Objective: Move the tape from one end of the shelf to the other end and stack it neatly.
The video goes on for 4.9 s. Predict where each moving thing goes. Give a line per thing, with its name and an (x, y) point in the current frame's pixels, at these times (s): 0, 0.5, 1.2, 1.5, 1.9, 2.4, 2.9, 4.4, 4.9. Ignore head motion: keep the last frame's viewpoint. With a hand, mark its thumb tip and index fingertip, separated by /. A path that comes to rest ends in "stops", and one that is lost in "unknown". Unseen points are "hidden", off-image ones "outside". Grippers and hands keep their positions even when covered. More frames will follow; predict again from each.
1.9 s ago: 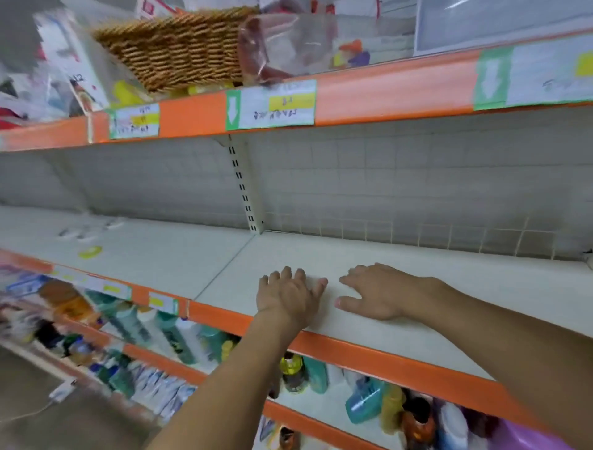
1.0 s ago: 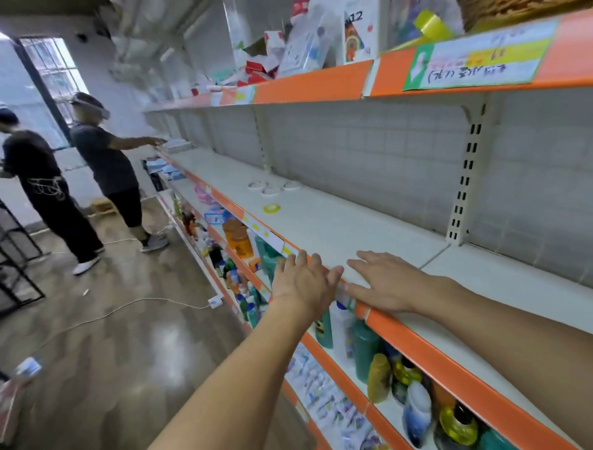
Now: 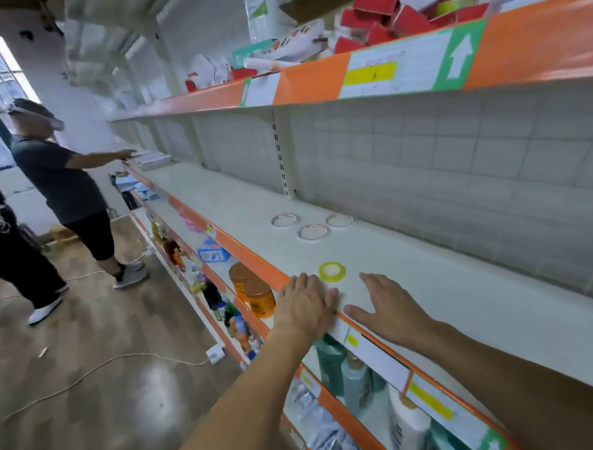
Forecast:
small yellow tape roll: (332, 271) (332, 271) (332, 271) (332, 271) (340, 277) (345, 271) (436, 295) hidden hidden
thin white tape roll: (313, 232) (313, 232) (325, 238) (346, 247) (343, 244) (386, 254) (513, 327) hidden hidden
left hand: (332, 287)/(315, 279) (304, 252)/(290, 239) (333, 246)/(313, 223) (344, 253)/(333, 228) (352, 282)/(339, 247) (352, 275)/(349, 258) (447, 310)/(445, 287) unknown
right hand: (345, 304)/(361, 269) (301, 271)/(329, 245) (325, 251)/(351, 238) (343, 244)/(368, 237) (313, 248)/(340, 242) (361, 258)/(389, 245) (477, 342)/(517, 315) unknown

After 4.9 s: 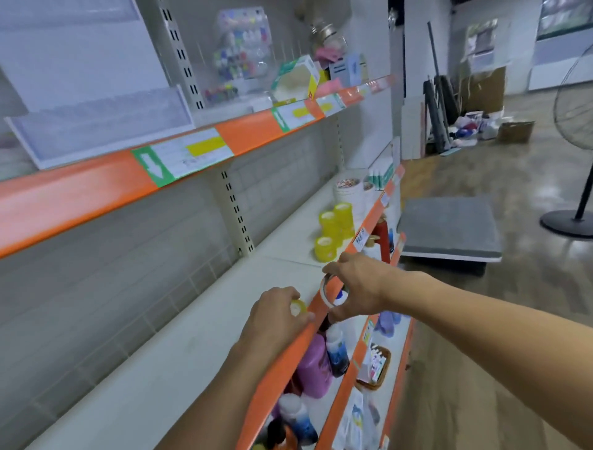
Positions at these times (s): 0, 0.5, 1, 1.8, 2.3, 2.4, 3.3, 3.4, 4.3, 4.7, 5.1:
small yellow tape roll: (297, 308) (322, 235) (325, 233) stops
thin white tape roll: (333, 290) (348, 221) (333, 201) (337, 199) (343, 199) (346, 197) (378, 168) (375, 171) (362, 182) stops
left hand: (314, 312)/(301, 294) (331, 238)/(320, 226) (335, 233)/(314, 231) (340, 235)/(321, 231) (341, 230)/(316, 227) (338, 226)/(313, 223) (361, 164)/(335, 175) (360, 164)/(335, 174) (364, 165)/(342, 177) (363, 166)/(342, 178) (361, 170)/(341, 179)
right hand: (328, 316)/(328, 273) (345, 238)/(339, 210) (335, 218)/(314, 194) (337, 214)/(315, 190) (345, 214)/(323, 189) (348, 211)/(326, 188) (383, 176)/(359, 167) (379, 180)/(356, 171) (365, 191)/(345, 183) stops

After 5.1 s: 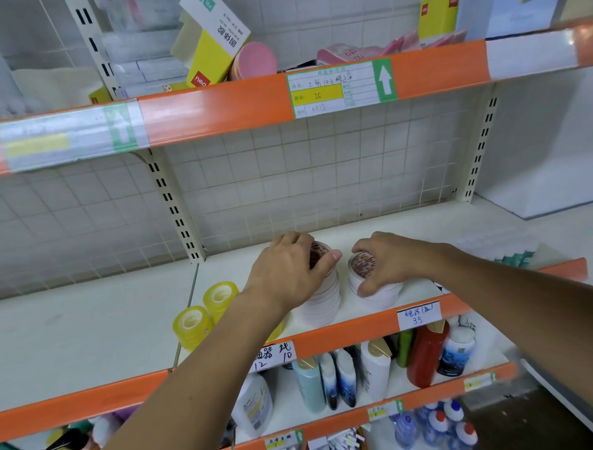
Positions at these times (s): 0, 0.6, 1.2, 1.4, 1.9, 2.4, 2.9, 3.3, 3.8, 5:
left hand: (336, 252)/(311, 243) (334, 259)/(311, 246) (285, 252)/(263, 242) (243, 267)/(224, 261) (53, 340)/(42, 333) outside outside outside outside outside
right hand: (357, 292)/(351, 247) (360, 295)/(349, 260) (363, 272)/(355, 232) (317, 230)/(324, 211) (63, 319)/(117, 286) outside outside outside outside outside

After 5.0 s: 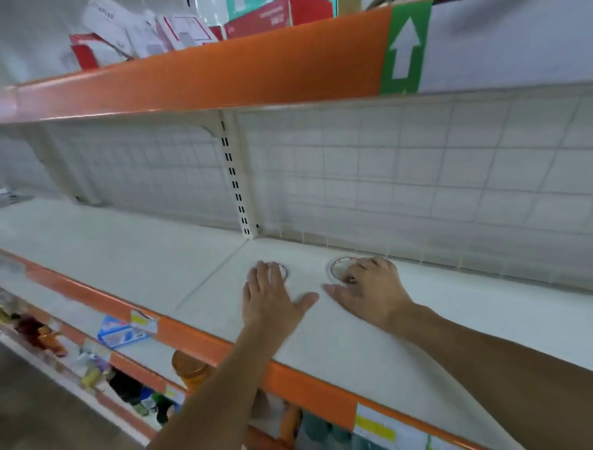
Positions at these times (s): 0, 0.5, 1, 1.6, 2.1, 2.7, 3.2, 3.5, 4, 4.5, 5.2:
thin white tape roll: (273, 273) (283, 276) (292, 286) (307, 290) (446, 317) outside hidden hidden hidden hidden hidden
thin white tape roll: (345, 270) (344, 285) (340, 291) (363, 307) (514, 347) outside hidden hidden hidden hidden hidden
left hand: (313, 288)/(269, 257) (303, 279)/(277, 252) (309, 290)/(284, 266) (329, 302)/(304, 267) (483, 347)/(446, 284) outside unknown
right hand: (328, 286)/(341, 278) (323, 295)/(350, 262) (313, 305)/(346, 274) (341, 323)/(375, 298) (496, 380)/(528, 335) outside unknown

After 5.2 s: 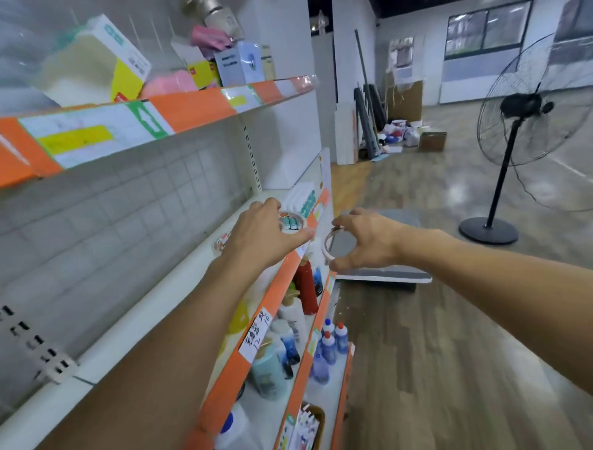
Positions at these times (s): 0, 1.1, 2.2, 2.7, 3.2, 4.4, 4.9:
thin white tape roll: (290, 222) (272, 217) (267, 223) hidden hidden hidden hidden
thin white tape roll: (339, 245) (290, 178) (289, 186) (271, 208) (267, 211) (267, 223) (266, 222)
left hand: (316, 228)/(281, 208) (295, 217)/(265, 212) (291, 225)/(256, 216) (294, 228)/(242, 208) (294, 232)/(246, 209) (288, 245)/(241, 230) (285, 241)/(241, 230)
right hand: (328, 267)/(334, 229) (295, 193)/(283, 181) (296, 196)/(272, 181) (287, 219)/(260, 211) (277, 226)/(267, 217) (287, 234)/(271, 221) (289, 235)/(274, 219)

